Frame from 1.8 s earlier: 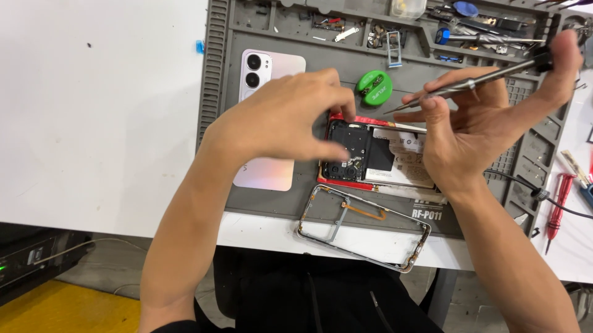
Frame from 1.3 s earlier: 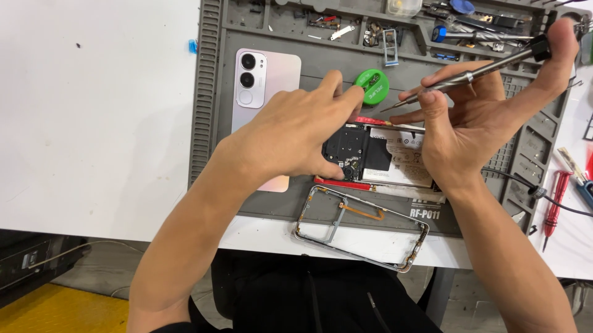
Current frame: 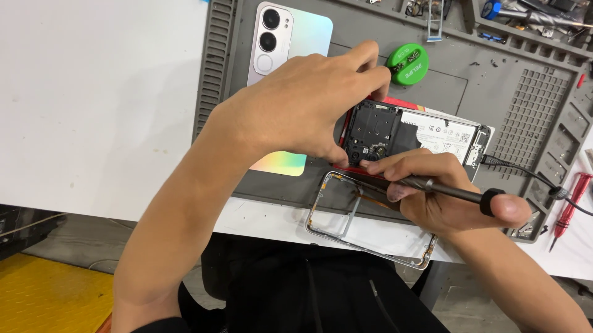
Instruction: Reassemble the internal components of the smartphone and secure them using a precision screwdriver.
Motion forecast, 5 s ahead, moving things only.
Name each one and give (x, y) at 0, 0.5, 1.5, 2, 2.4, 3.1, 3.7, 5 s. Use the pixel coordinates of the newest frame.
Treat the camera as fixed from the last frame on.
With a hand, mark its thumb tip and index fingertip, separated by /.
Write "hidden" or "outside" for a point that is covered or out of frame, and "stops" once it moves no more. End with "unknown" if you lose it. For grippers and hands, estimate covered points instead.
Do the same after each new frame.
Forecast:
gray precision screwdriver with black cap: (435, 187) (424, 190) (429, 188) (400, 226) (445, 187) (558, 97) (550, 99) outside
opened smartphone with exposed battery: (417, 141) (418, 141) (417, 141) (420, 143) (423, 141) (432, 142) (438, 142) (441, 152)
left hand: (341, 165)/(365, 102) (343, 166)/(368, 102) (341, 166)/(367, 103) (352, 159)/(367, 102) (341, 171)/(366, 103) (345, 161)/(371, 106) (379, 131)/(385, 104) (423, 55)/(415, 57)
right hand: (397, 176)/(391, 181) (392, 190)/(386, 181) (395, 179)/(387, 180) (414, 260)/(363, 192) (407, 191)/(397, 182) (527, 93)/outside (508, 99)/outside (581, 102)/outside

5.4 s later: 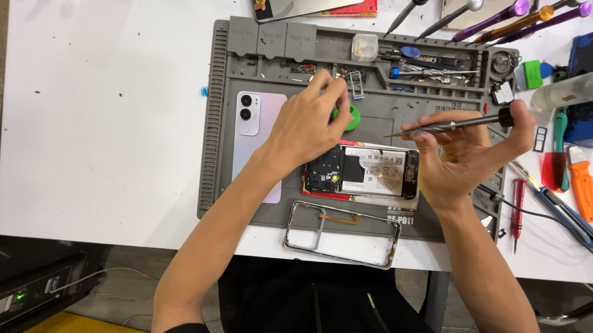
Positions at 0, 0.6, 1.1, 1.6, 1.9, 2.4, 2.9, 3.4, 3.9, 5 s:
gray precision screwdriver with black cap: (448, 126) (459, 124) (462, 130) (459, 149) (458, 148) (445, 143) (448, 156) (448, 158) (455, 154) (447, 137)
tiny screw: hidden hidden (368, 133) (370, 140) (371, 141) (365, 147) stops
left hand: (344, 103)/(340, 109) (351, 110)/(345, 115) (360, 131)/(362, 136) (363, 137)/(365, 146) (363, 140)/(363, 145) (362, 145)/(361, 150) (356, 139)/(360, 151) (357, 138)/(360, 149) (360, 141)/(363, 151) (364, 149)/(363, 155)
right hand: (424, 121)/(506, 110) (433, 117)/(526, 106) (438, 122)/(559, 126) (437, 141)/(557, 166) (433, 137)/(554, 159) (414, 136)/(533, 141) (426, 144)/(543, 172) (426, 141)/(530, 177) (438, 141)/(541, 171) (415, 135)/(530, 126)

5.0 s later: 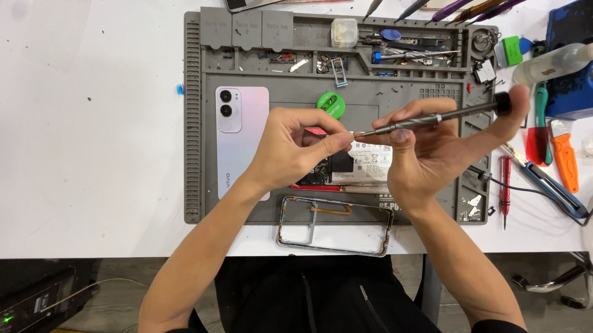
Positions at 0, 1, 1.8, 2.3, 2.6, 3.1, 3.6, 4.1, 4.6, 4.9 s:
gray precision screwdriver with black cap: (434, 118) (334, 153) (321, 169) (318, 166) (314, 161) (312, 167) (320, 166) (317, 163) (434, 99) (459, 95)
left hand: (351, 137)/(350, 143) (291, 131)/(292, 131) (292, 128)/(290, 128) (296, 121)/(290, 125) (306, 131)/(297, 135) (310, 135)/(298, 135) (302, 113)/(293, 130) (298, 117)/(298, 122) (299, 118)/(300, 128) (303, 116)/(290, 135)
right hand: (402, 119)/(516, 101) (323, 161)/(361, 129) (321, 172)/(328, 170) (321, 176)/(332, 172) (322, 180)/(332, 160) (314, 172)/(327, 172) (333, 167)/(343, 164) (309, 179)/(316, 161) (402, 103)/(502, 60) (430, 92)/(528, 55)

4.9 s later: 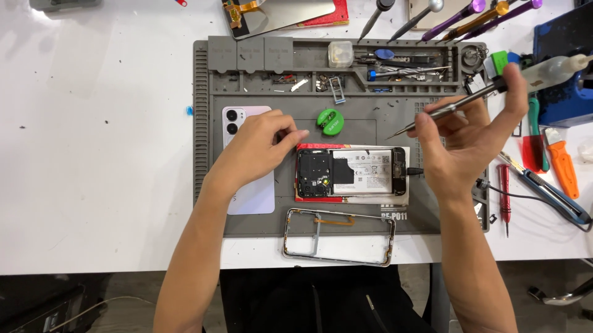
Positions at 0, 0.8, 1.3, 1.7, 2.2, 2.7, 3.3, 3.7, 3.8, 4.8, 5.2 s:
gray precision screwdriver with black cap: (447, 109) (494, 142) (512, 197) (509, 198) (537, 216) outside (450, 143) (427, 128) stops
left hand: (304, 132)/(292, 150) (318, 146)/(312, 145) (353, 196)/(357, 176) (351, 184)/(356, 166) (424, 197)/(443, 205) (464, 209)/(464, 216) (326, 262)/(317, 224) (312, 263)/(304, 222) (312, 266)/(302, 225) (318, 262)/(305, 226) (307, 226)/(292, 194)
right hand: (421, 107)/(506, 72) (484, 159)/(520, 99) (492, 195)/(557, 190) (493, 195)/(553, 199) (510, 207)/outside outside (447, 148)/(444, 114) (411, 187)/(412, 163) (399, 238)/(400, 210) (340, 218)/(341, 211) (426, 135)/(427, 121)

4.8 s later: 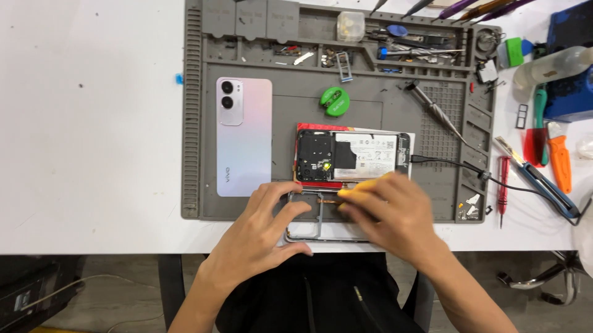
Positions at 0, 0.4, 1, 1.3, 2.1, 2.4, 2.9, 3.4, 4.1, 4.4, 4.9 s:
gray precision screwdriver with black cap: (437, 113) (435, 110) (342, 147) (341, 146) (319, 167) (321, 159) (316, 156) (339, 154) (367, 130) (386, 119) (377, 121)
left hand: (316, 248)/(305, 210) (308, 209)/(294, 175) (309, 189)/(314, 126) (308, 189)/(314, 128) (305, 192)/(313, 127) (301, 188)/(314, 132) (297, 161)/(297, 159) (304, 164)/(308, 160) (299, 105)/(302, 108) (318, 99)/(312, 102) (292, 86)/(300, 87)
right hand: (340, 203)/(343, 195) (433, 120)/(435, 105) (337, 157)/(371, 131) (336, 156)/(369, 132) (333, 161)/(326, 168) (314, 177)/(331, 159) (303, 192)/(334, 151) (328, 160)/(366, 137) (349, 137)/(404, 111) (367, 120)/(431, 98) (357, 125)/(420, 95)

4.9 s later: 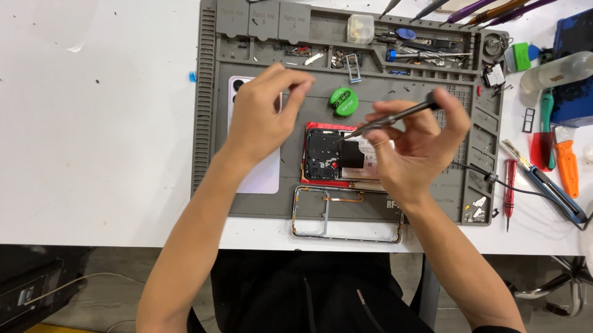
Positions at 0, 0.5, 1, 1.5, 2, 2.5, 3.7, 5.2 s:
gray precision screwdriver with black cap: (389, 119) (350, 130) (326, 157) (333, 137) (333, 139) (339, 135) (440, 108) (418, 106)
left hand: (306, 85)/(313, 87) (318, 131)/(318, 130) (316, 135)/(315, 132) (316, 130)/(319, 129) (312, 112)/(318, 113) (306, 134)/(313, 132) (301, 144)/(312, 137) (328, 184)/(330, 133)
right hand: (369, 124)/(433, 94) (334, 139)/(380, 112) (329, 157)/(326, 161) (323, 140)/(331, 134) (332, 141)/(339, 129) (329, 141)/(360, 113) (415, 113)/(511, 76) (405, 122)/(423, 68)

